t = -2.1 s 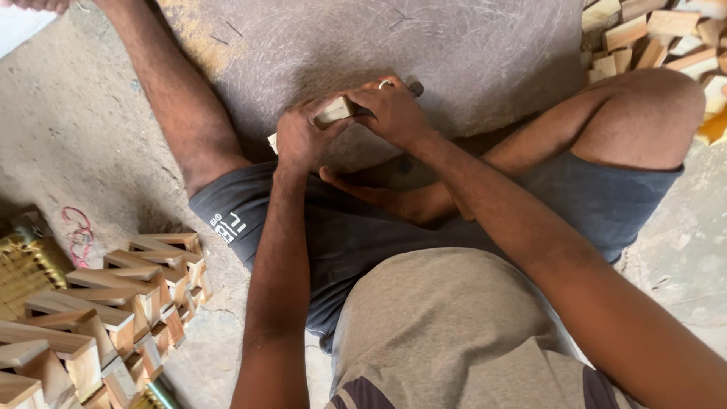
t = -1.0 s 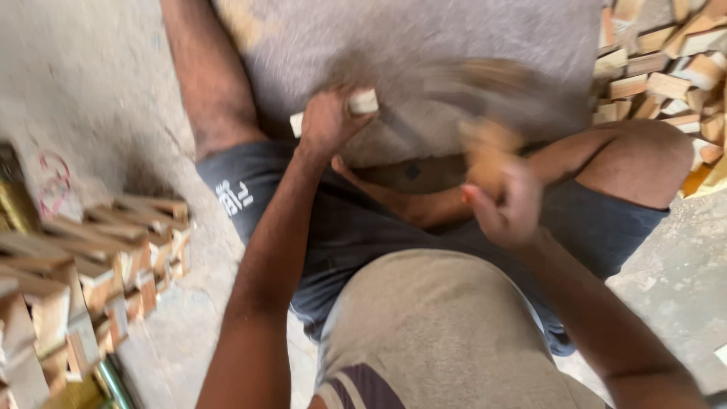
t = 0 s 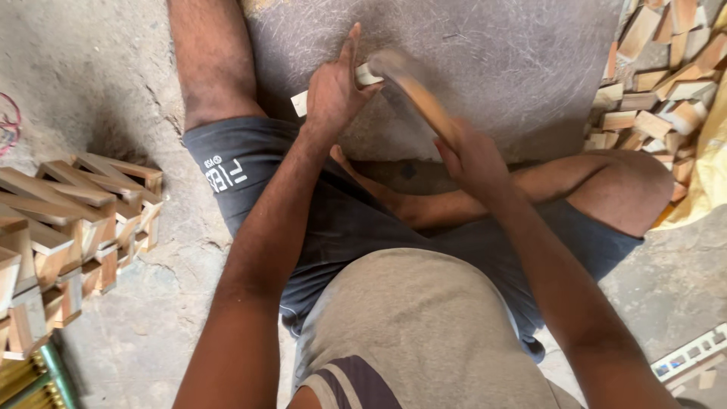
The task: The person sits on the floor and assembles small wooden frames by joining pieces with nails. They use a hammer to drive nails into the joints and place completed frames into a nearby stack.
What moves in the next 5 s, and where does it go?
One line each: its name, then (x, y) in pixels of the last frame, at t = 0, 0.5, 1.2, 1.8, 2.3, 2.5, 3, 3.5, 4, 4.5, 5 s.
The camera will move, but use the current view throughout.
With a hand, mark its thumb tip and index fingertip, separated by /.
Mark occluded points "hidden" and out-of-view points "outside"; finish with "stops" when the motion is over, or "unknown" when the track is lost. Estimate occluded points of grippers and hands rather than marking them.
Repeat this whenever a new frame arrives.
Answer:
hammer with wooden handle: (426, 105) (429, 179) (429, 179) (429, 179) (429, 179) (429, 179) (429, 179) (420, 137) (421, 123) (425, 178) (425, 178)
pale wooden slat forming a frame base: (337, 89) (355, 89) (361, 100) outside (315, 93) (325, 97) (329, 95) (322, 101) (313, 105) (347, 87) (348, 85)
short wooden block: (342, 45) (327, 47) (332, 65) hidden hidden hidden hidden hidden hidden (384, 88) (387, 86)
short wooden block: hidden hidden (701, 83) (435, 109) (361, 91) (373, 96) (376, 93) (369, 97) (337, 92) (304, 87) (307, 86)
left hand: (374, 89)/(348, 28) (333, 63)/(311, 71) (337, 72)/(322, 52) (269, 28)/outside (355, 107)/(349, 71) (361, 109)/(361, 76) (360, 106)/(363, 76) (358, 110)/(357, 77) (354, 114)/(344, 56) (310, 108)/(307, 82) (327, 114)/(319, 83)
right hand: (439, 144)/(447, 135) (483, 174)/(488, 161) (693, 93)/(682, 84) (429, 107)/(424, 84) (356, 104)/(352, 77) (358, 103)/(359, 79) (360, 104)/(365, 74) (418, 166)/(425, 162) (418, 151)/(428, 142) (484, 27)/outside outside

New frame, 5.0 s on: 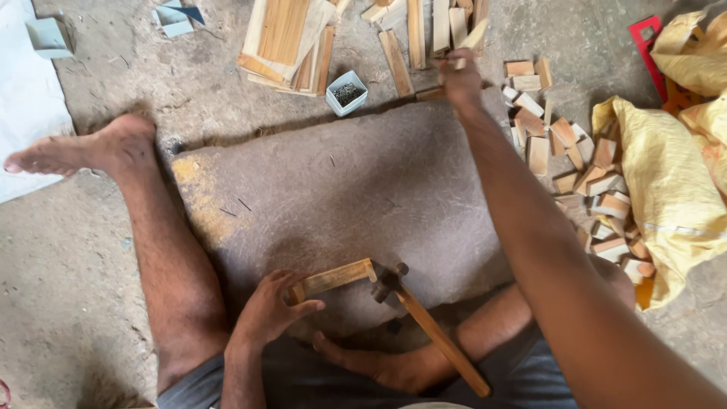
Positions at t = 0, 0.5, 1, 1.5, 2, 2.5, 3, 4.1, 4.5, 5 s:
hammer with wooden handle: (429, 326) (429, 326) (429, 326) (417, 314) (406, 307) (441, 295) (436, 275) (431, 278) (425, 264) (421, 264)
long cream wooden slat: (470, 40) (562, 209) (401, 357) (338, 291) (339, 285) (340, 291) (339, 292) (338, 290) (344, 293) (343, 297)
left hand: (321, 307)/(307, 274) (284, 266)/(266, 251) (421, 363)/(406, 329) (376, 290)/(365, 263) (372, 283)/(363, 259) (376, 288)/(360, 242) (376, 288)/(362, 244) (382, 291)/(365, 265) (389, 295)/(382, 277) (384, 296)/(381, 284)
right hand: (441, 67)/(447, 56) (561, 265)/(536, 229) (466, 333)/(445, 328) (426, 327)/(423, 304) (411, 331)/(422, 314) (456, 342)/(462, 325) (447, 319)/(455, 306) (433, 302)/(437, 297) (427, 296)/(432, 280) (425, 296)/(430, 281)

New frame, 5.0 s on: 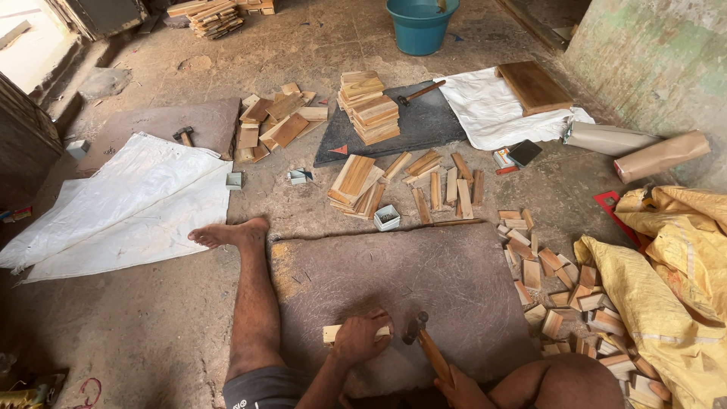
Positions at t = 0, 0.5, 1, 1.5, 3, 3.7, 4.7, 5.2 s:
hammer with wooden handle: (433, 356) (434, 355) (433, 350) (443, 355) (444, 323) (440, 383) outside (440, 398)
long cream wooden slat: (357, 332) (356, 330) (355, 327) (345, 327) (345, 329) (353, 342) (285, 267) hidden
left hand: (389, 339)/(388, 329) (388, 338)/(388, 330) (391, 335)/(388, 326) (388, 330)/(382, 315) (393, 329)/(385, 302) (385, 338)/(389, 322) (302, 363)/(249, 305) unknown
right hand: (430, 377)/(439, 370) (431, 378)/(441, 373) (432, 373)/(441, 373) (430, 378)/(435, 384) (438, 360)/(444, 351) (433, 388)/(439, 386) (400, 365)/(392, 348) (416, 387)/(412, 361)

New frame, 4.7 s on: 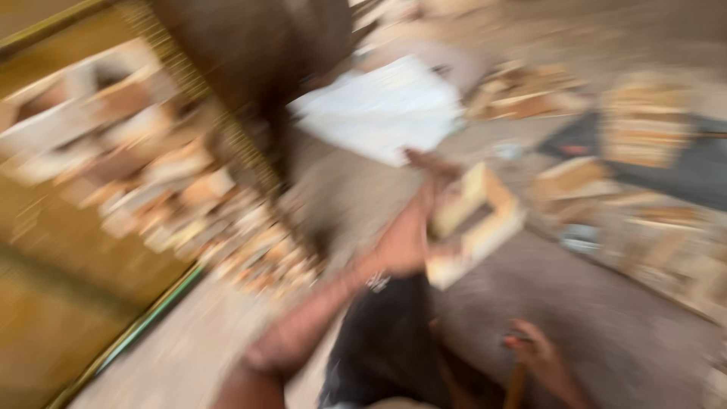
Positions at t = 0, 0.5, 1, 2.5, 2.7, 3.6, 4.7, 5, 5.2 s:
hammer with wooden handle: (517, 381) (529, 386) (546, 396) stops
pale wooden slat forming a frame base: (491, 236) outside (48, 152) hidden hidden hidden hidden hidden hidden
long cream wooden slat: (458, 202) (1, 87) (94, 122) hidden hidden hidden hidden hidden hidden
long tan wooden slat: hidden hidden hidden (657, 290) (585, 348) (484, 260) stops
short wooden block: hidden hidden hidden hidden hidden outside (519, 301) stops
left hand: (445, 251)/(434, 192) (9, 99)/outside unknown
right hand: (506, 340)/(506, 326) (508, 373)/(516, 354) (560, 382)/(570, 365) (706, 301)/(710, 296) (617, 368)/(612, 347) outside (523, 306)/(542, 292) (514, 304)/(531, 294) (512, 308)/(523, 291)

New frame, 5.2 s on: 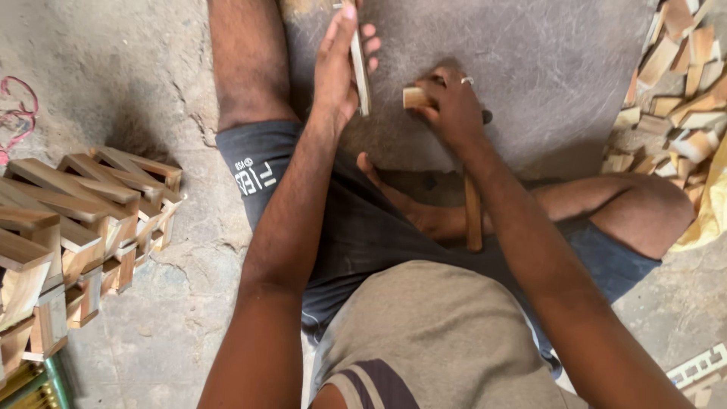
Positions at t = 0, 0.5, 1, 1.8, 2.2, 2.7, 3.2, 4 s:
hammer with wooden handle: (471, 187) (471, 187) (471, 187) (471, 187) (478, 159) (469, 127) (460, 201) (460, 201)
long tan wooden slat: (359, 59) (355, 71) (359, 65) (387, 88) (379, 94) (363, 88) (388, 114) (404, 126)
short wooden block: (417, 98) (418, 92) (418, 84) (422, 92) (418, 95) (407, 89) (376, 70) (388, 74)
left hand: (340, 22)/(359, 9) (325, 18)/(377, 10) (362, 27)/(362, 1) (415, 102)/(419, 71) (411, 103)/(414, 74) (399, 102)/(397, 75) (366, 78)/(355, 68) (400, 141)/(422, 111)
right hand: (411, 111)/(417, 81) (416, 103)/(418, 81) (411, 101)/(421, 69) (413, 103)/(419, 67) (474, 189)/(480, 187) (472, 175)/(482, 170) (635, 124)/(632, 124) (649, 84)/(699, 87)

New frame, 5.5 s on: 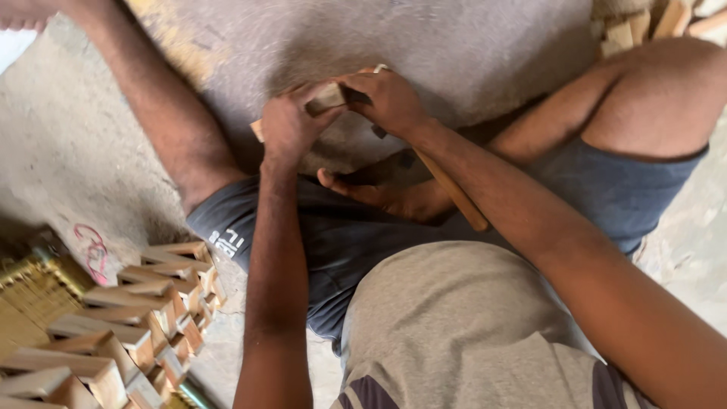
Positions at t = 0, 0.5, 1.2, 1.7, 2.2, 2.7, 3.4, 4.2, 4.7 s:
hammer with wooden handle: (432, 167) (417, 146) (424, 109) (461, 82) (443, 155) (443, 155) (443, 155) (443, 155) (443, 168)
long tan wooden slat: (301, 111) (316, 113) (293, 111) (292, 122) (305, 71) (293, 48) (307, 112) (307, 112) hidden
short wooden block: (344, 94) (342, 99) (341, 89) (311, 98) (281, 107) (278, 114) (275, 123) (275, 123) hidden
long whitish wooden slat: hidden hidden hidden hidden hidden outside (582, 0) (349, 144) (300, 95)
left hand: (342, 110)/(329, 80) (338, 111)/(325, 87) (343, 107)/(327, 71) (350, 106)/(324, 52) (297, 124)/(290, 97) (297, 136)/(298, 102) (258, 102)/(251, 77) (324, 113)/(337, 84) (346, 91)/(325, 59)
right hand: (343, 109)/(335, 80) (283, 151)/(294, 122) (411, 147)/(418, 133) (452, 130)/(462, 122) outside outside (583, 39)/(554, 46) (402, 158)/(385, 149) (413, 134)/(415, 118)

